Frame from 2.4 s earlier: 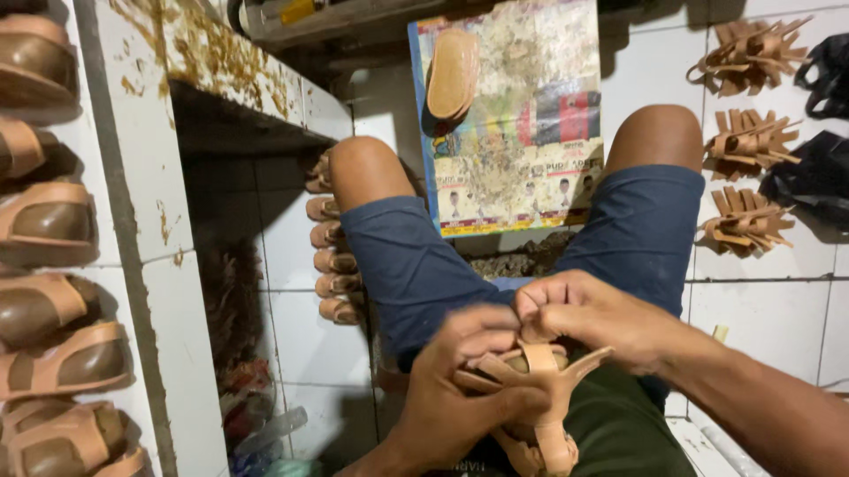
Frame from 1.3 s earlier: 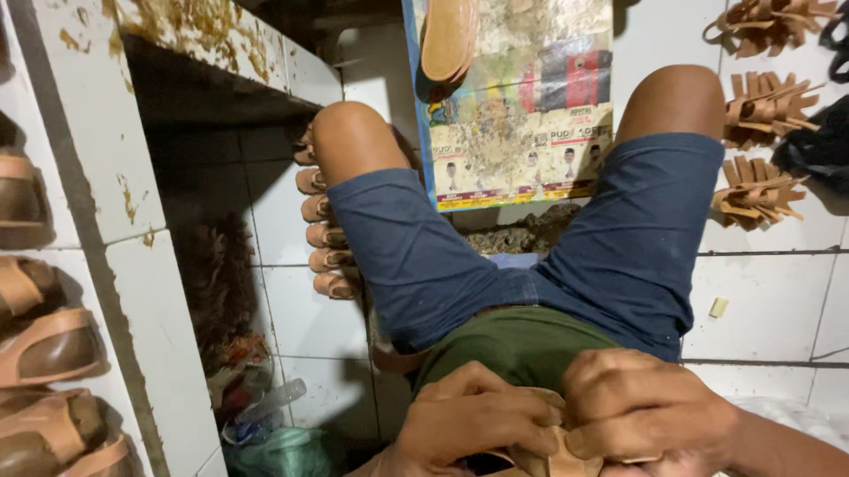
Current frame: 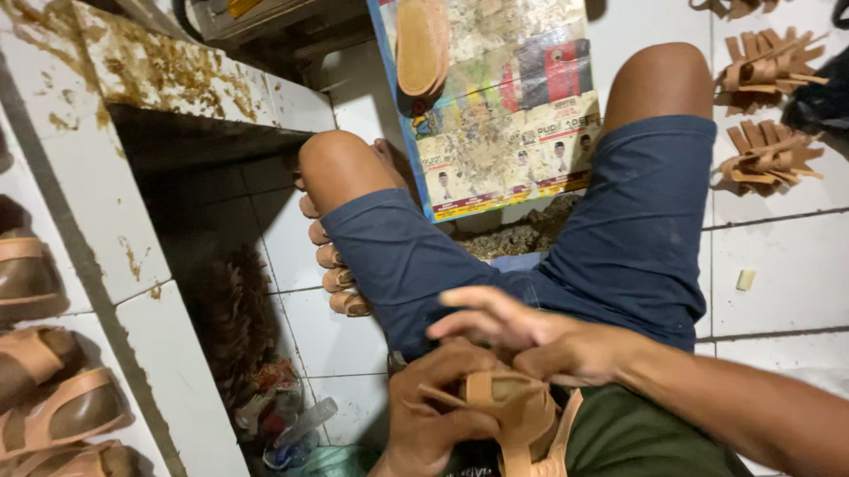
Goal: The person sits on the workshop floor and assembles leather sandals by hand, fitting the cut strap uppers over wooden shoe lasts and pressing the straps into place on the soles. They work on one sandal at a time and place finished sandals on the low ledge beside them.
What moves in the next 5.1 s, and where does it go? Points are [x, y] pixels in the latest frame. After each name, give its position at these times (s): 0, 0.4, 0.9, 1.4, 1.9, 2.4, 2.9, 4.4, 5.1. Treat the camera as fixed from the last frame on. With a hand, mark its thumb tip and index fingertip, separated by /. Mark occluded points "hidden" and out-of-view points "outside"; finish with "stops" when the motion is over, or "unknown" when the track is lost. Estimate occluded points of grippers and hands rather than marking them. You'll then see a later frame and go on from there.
tan leather sandal on a wooden last: [521, 421] [509, 397] [517, 397] [551, 440] [548, 394] [559, 418] [544, 410] [548, 173] [481, 208]
left hand: [498, 427]/[497, 372] [501, 389]/[493, 340] [506, 389]/[501, 340] [550, 469]/[543, 396] [526, 392]/[510, 360] [525, 381]/[564, 287] [512, 360]/[518, 361] [490, 180]/[462, 116] [461, 210]/[460, 171]
right hand: [523, 387]/[456, 317] [556, 350]/[527, 319] [545, 322]/[548, 334] [584, 418]/[481, 343] [585, 373]/[558, 324] [609, 409]/[566, 337] [574, 396]/[546, 259] [603, 176]/[548, 168] [526, 256]/[544, 207]

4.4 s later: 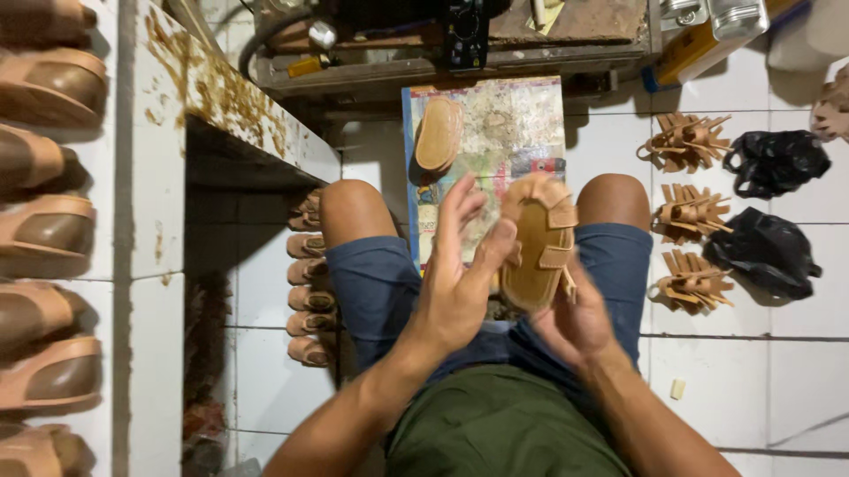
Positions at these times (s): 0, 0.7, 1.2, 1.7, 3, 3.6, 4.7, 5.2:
tan leather sandal on a wooden last: [536, 242] [487, 256] [493, 253] [503, 249] [391, 265] [397, 260] [405, 288] [410, 288]
left hand: [502, 232]/[484, 189] [470, 255]/[472, 228] [474, 258]/[477, 229] [501, 269]/[497, 229] [394, 270]/[389, 257] [387, 266]/[385, 257] [402, 310]/[385, 305] [403, 314]/[388, 308]
right hand: [573, 255]/[532, 243] [514, 298]/[535, 259] [526, 299]/[532, 250] [527, 296]/[542, 250] [409, 269]/[397, 245] [402, 236]/[390, 224] [407, 305]/[404, 259] [402, 274]/[403, 261]

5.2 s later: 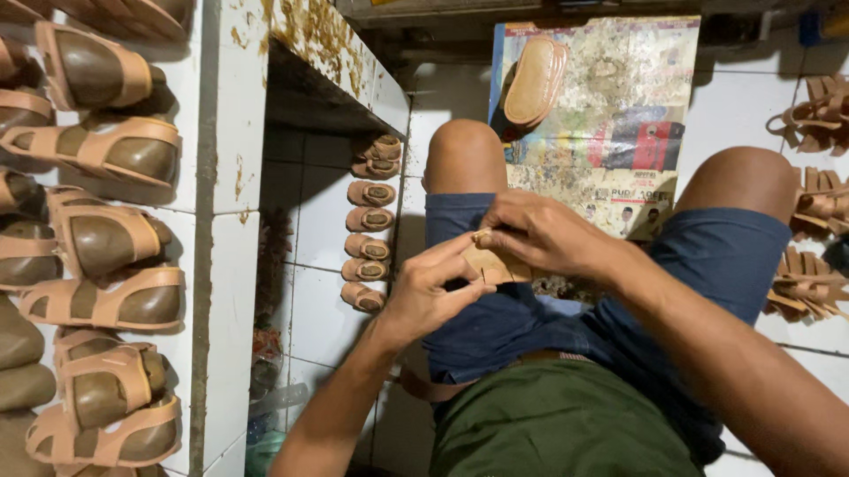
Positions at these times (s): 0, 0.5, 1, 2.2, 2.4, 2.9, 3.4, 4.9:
tan leather sandal on a wooden last: [496, 261] [526, 215] [559, 236] [499, 234] [493, 242] [511, 253] [569, 191] [479, 190]
left hand: [485, 290]/[469, 280] [485, 273]/[525, 250] [507, 272]/[575, 264] [485, 263]/[463, 254] [486, 263]/[467, 254] [498, 271]/[480, 257] [560, 256]/[505, 190] [455, 166]/[473, 144]
right hand: [489, 245]/[490, 230] [515, 169]/[506, 184] [543, 189]/[554, 210] [488, 219]/[484, 209] [503, 246]/[485, 229] [497, 245]/[486, 210] [579, 227]/[550, 198] [511, 148]/[482, 127]

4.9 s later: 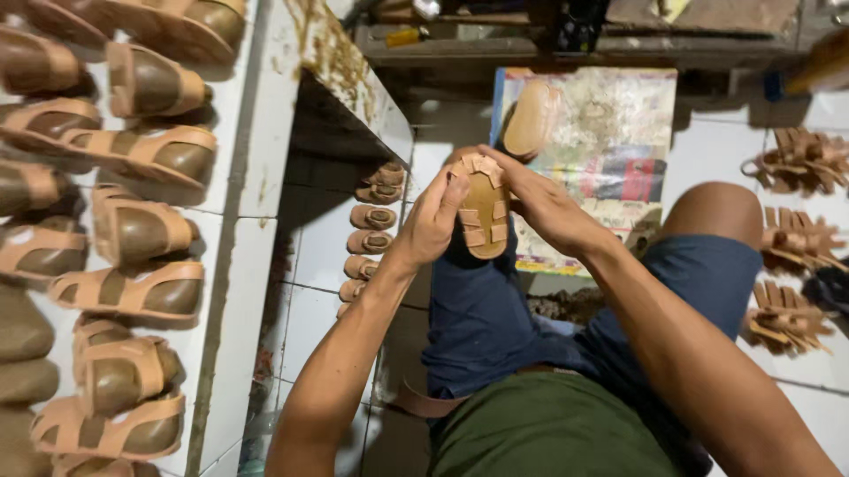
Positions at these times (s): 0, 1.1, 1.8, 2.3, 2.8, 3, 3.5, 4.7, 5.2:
tan leather sandal on a wooden last: [482, 205] [491, 238] [518, 212] [556, 211] [577, 215] [566, 229] [555, 238] [505, 201] [490, 201]
left hand: [462, 182]/[478, 165] [499, 236]/[492, 220] [453, 173]/[527, 161] [493, 186]/[566, 176] [545, 205]/[602, 196] [547, 209]/[587, 194] [550, 223]/[570, 194] [456, 182]/[514, 167] [451, 193]/[485, 162]
right hand: [512, 168]/[486, 152] [500, 238]/[504, 219] [569, 278]/[568, 254] [580, 262]/[557, 253] [596, 264]/[577, 259] [583, 273]/[572, 281] [562, 285]/[559, 293] [569, 284]/[595, 216] [543, 235]/[518, 232]

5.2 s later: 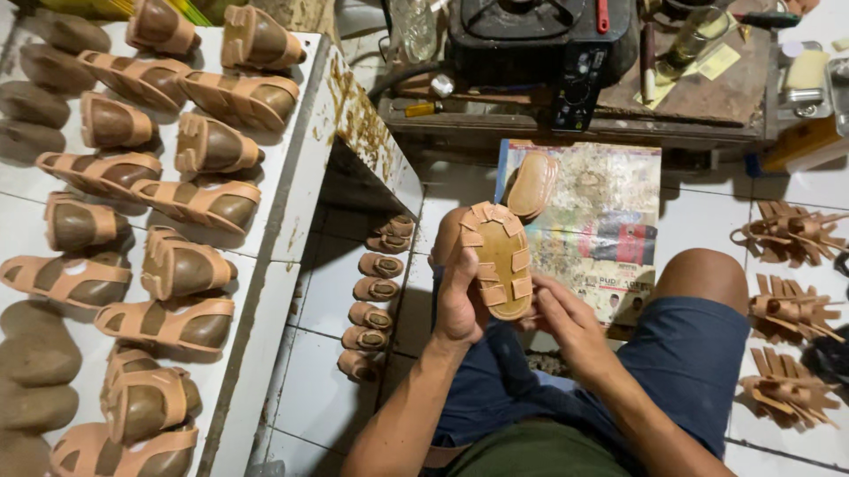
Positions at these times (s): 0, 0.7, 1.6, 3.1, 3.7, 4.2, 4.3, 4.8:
tan leather sandal on a wooden last: [496, 261] [535, 282] outside outside outside outside [636, 437] [554, 324]
left hand: [463, 253]/[493, 228] [475, 270]/[513, 246] outside/[587, 464] [586, 464]/[588, 471] [576, 472]/[579, 476] outside/[672, 476] [639, 458]/[634, 397] [555, 323]/[535, 267]
right hand: [545, 295]/[521, 290] [570, 322]/[583, 289] outside/[637, 469] outside/[638, 460] outside/[633, 465] outside/[690, 451] [679, 462]/[675, 390] [575, 328]/[566, 288]

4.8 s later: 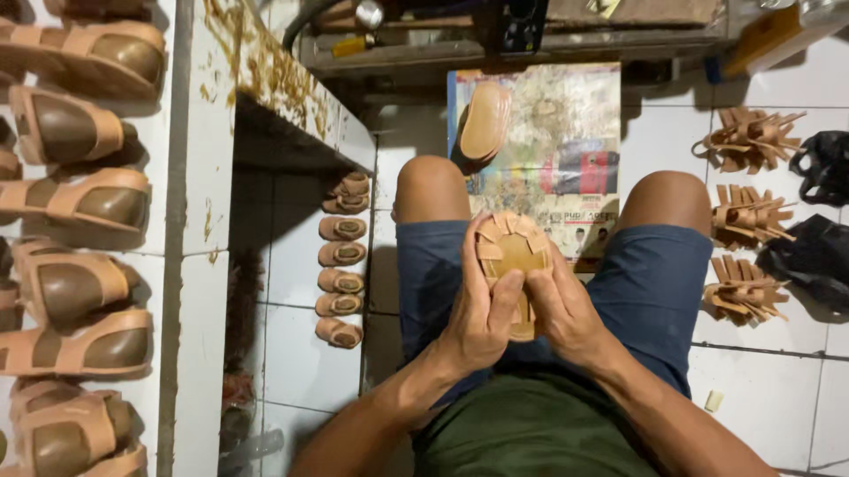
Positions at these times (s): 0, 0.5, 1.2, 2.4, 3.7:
tan leather sandal on a wooden last: [511, 272] [432, 221] [440, 231] [477, 256] [360, 314]
left hand: [510, 273]/[485, 213] [430, 207]/[432, 186] [410, 235]/[416, 194] [443, 260]/[421, 202] [322, 326]/[349, 284]
right hand: [533, 273]/[522, 230] [450, 201]/[432, 175] [466, 256]/[464, 228] [515, 270]/[493, 240] [453, 292]/[440, 262]

